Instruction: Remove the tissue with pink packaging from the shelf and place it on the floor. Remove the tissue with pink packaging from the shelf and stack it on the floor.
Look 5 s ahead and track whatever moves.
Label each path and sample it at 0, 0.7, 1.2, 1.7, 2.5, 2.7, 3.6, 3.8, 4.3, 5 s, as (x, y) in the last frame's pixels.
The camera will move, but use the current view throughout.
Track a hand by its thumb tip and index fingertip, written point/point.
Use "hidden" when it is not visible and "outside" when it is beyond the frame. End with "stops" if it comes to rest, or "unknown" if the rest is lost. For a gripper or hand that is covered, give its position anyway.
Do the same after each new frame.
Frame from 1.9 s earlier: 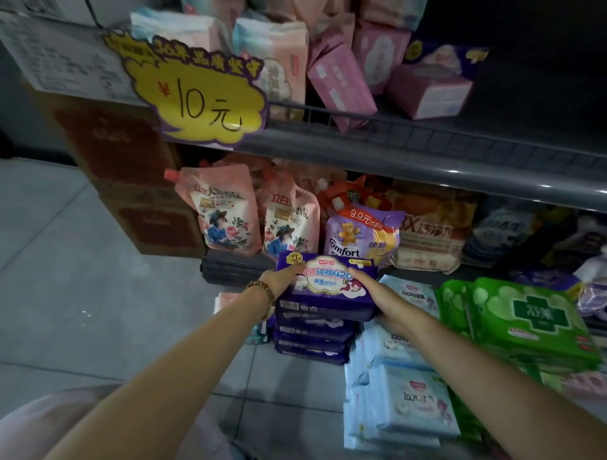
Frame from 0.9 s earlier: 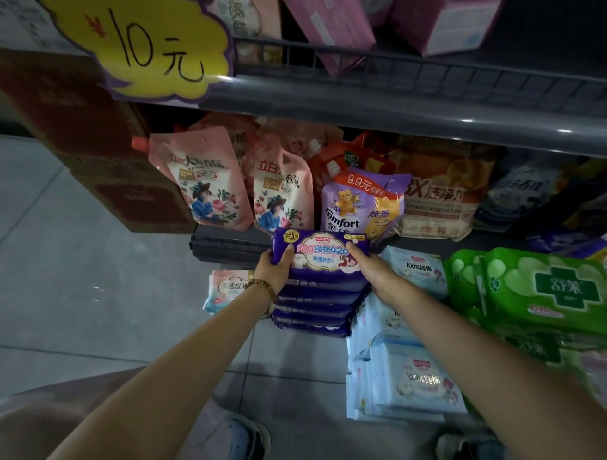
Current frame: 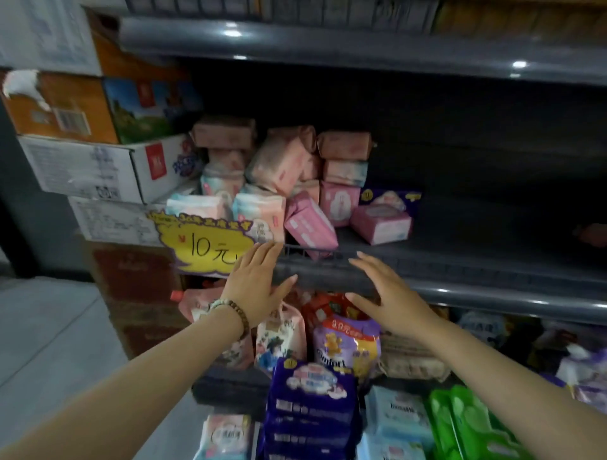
bright pink tissue packs: (311, 226) (332, 226) (385, 194) (381, 207) (245, 257) (177, 315) (170, 439) (170, 438) (160, 429) (160, 429)
left hand: (297, 273)/(281, 236) (333, 199)/(339, 191) (352, 196)/(338, 196) (375, 197)/(375, 208) (217, 274)/(214, 239) (143, 328)/(144, 298) (153, 440)/(156, 435) (151, 432)/(151, 432) (117, 362)/(117, 371) (242, 203)/(226, 179)
right hand: (345, 293)/(347, 255) (316, 233)/(343, 206) (402, 190)/(406, 196) (397, 188)/(391, 206) (243, 277)/(262, 251) (169, 328)/(198, 304) (163, 434)/(181, 440) (169, 432)/(189, 442) (201, 392)/(210, 375) (277, 218)/(290, 197)

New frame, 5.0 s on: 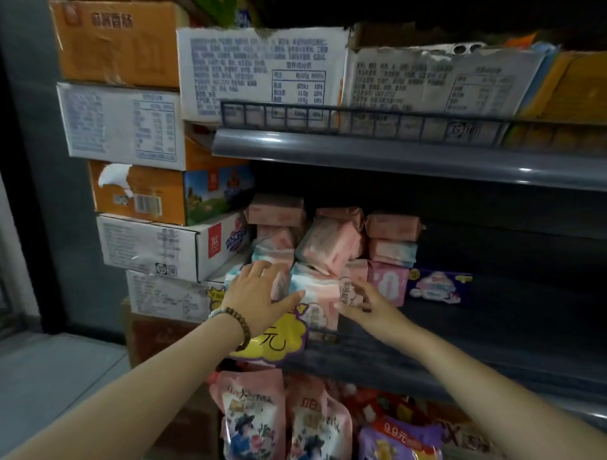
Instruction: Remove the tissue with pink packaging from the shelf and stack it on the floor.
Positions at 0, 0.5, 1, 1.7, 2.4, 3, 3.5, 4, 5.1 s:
pink and blue tissue pack: (242, 275) (269, 269) (301, 277) (331, 369) outside outside outside outside outside
pink and blue tissue pack: (316, 299) (322, 299) (380, 276) (399, 350) outside outside outside outside outside
left hand: (303, 292)/(284, 262) (283, 261)/(251, 249) (272, 243)/(286, 279) (325, 353)/(324, 373) outside outside outside outside outside
right hand: (336, 307)/(345, 281) (322, 308)/(334, 290) (393, 265)/(389, 265) (421, 336)/(407, 340) outside outside outside outside outside

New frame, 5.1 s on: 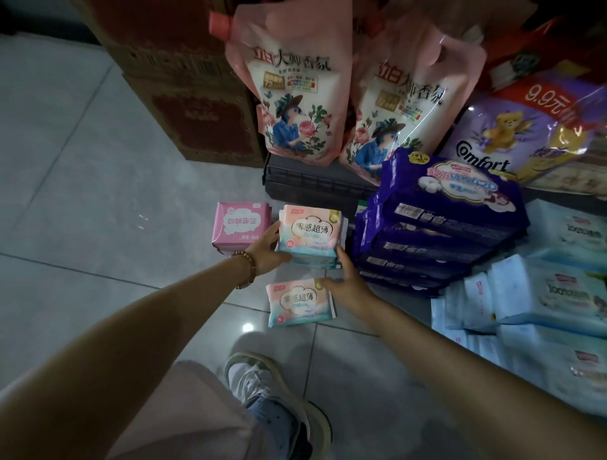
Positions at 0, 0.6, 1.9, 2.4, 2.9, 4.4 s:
pink and blue tissue pack: outside outside outside hidden hidden (317, 231)
left hand: (286, 263)/(288, 229) (323, 123)/(310, 43) outside unknown
right hand: (319, 278)/(333, 241) (515, 69)/outside unknown

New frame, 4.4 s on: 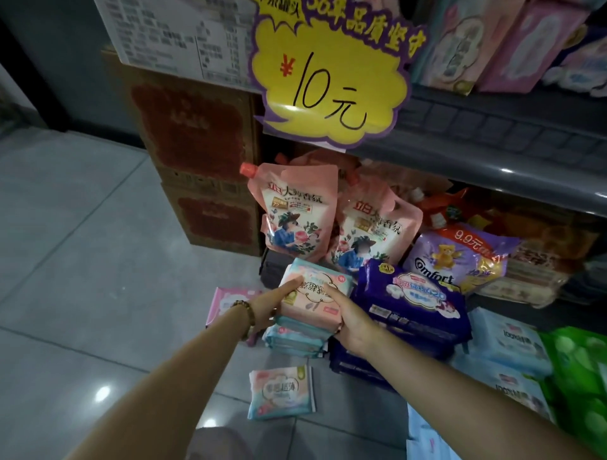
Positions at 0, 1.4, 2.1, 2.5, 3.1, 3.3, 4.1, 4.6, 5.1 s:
pink and blue tissue pack: (317, 294) (319, 275) stops
bright pink tissue pack: (531, 47) (531, 47) (531, 47) (519, 45) outside outside (245, 260) (232, 301) (230, 303)
left hand: (305, 283)/(309, 300) (453, 156)/(416, 92) (563, 56)/(508, 4) (554, 62)/(506, 3) outside outside (225, 246)/(221, 244) (218, 294)/(219, 301) (205, 281)/(179, 277)
right hand: (318, 286)/(312, 294) (494, 182)/(485, 144) (561, 41)/(575, 34) (526, 44)/(529, 38) outside outside (268, 264)/(263, 262) (241, 303)/(243, 296) (237, 322)/(248, 302)

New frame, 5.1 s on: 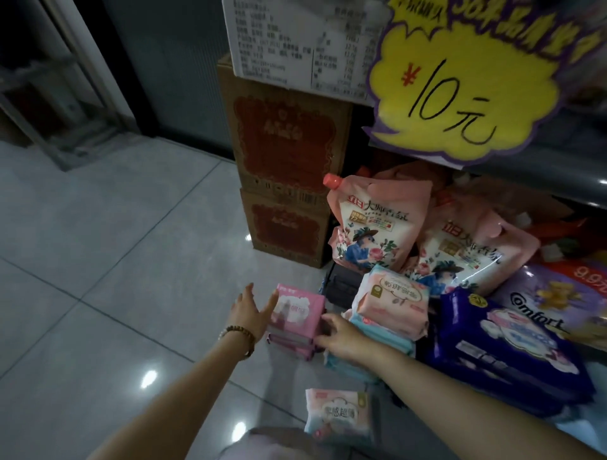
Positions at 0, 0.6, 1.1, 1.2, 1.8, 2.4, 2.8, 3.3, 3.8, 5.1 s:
pink and blue tissue pack: hidden hidden outside outside hidden outside (467, 402) (370, 409) (349, 423) outside
left hand: (279, 290)/(252, 282) outside outside outside outside (492, 248)/(552, 329) (426, 363)/(369, 306) (352, 380)/(343, 395) (334, 395)/(328, 408) (464, 285)/(452, 234)
right hand: (307, 337)/(316, 316) outside outside outside outside outside (458, 403)/(465, 342) (381, 410)/(381, 400) (365, 413)/(360, 409) (582, 386)/(555, 319)

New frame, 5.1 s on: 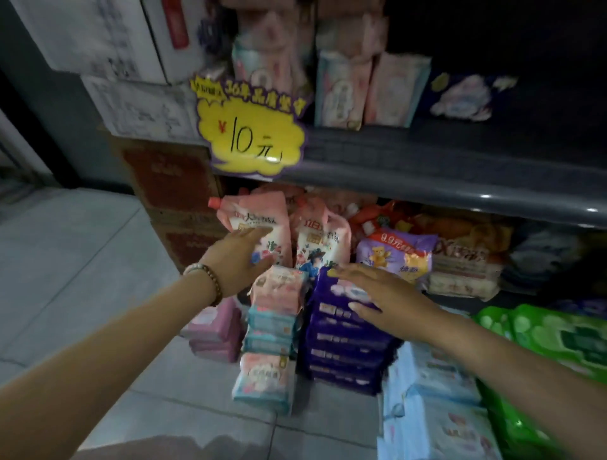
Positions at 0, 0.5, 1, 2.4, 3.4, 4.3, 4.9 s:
pink and blue tissue packs: (342, 91) (342, 91) (342, 91) (393, 80) (324, 209) (262, 363) (267, 355)
left hand: (275, 255)/(272, 224) (383, 114)/(373, 95) (377, 110)/(340, 70) (434, 36)/(361, 27) (294, 219)/(287, 212) (249, 355)/(250, 364) (254, 340)/(255, 346)
right hand: (347, 302)/(331, 265) (441, 138)/(443, 102) (403, 68)/(436, 50) (438, 24)/(420, 44) (342, 201)/(330, 202) (265, 352)/(261, 359) (272, 350)/(273, 348)

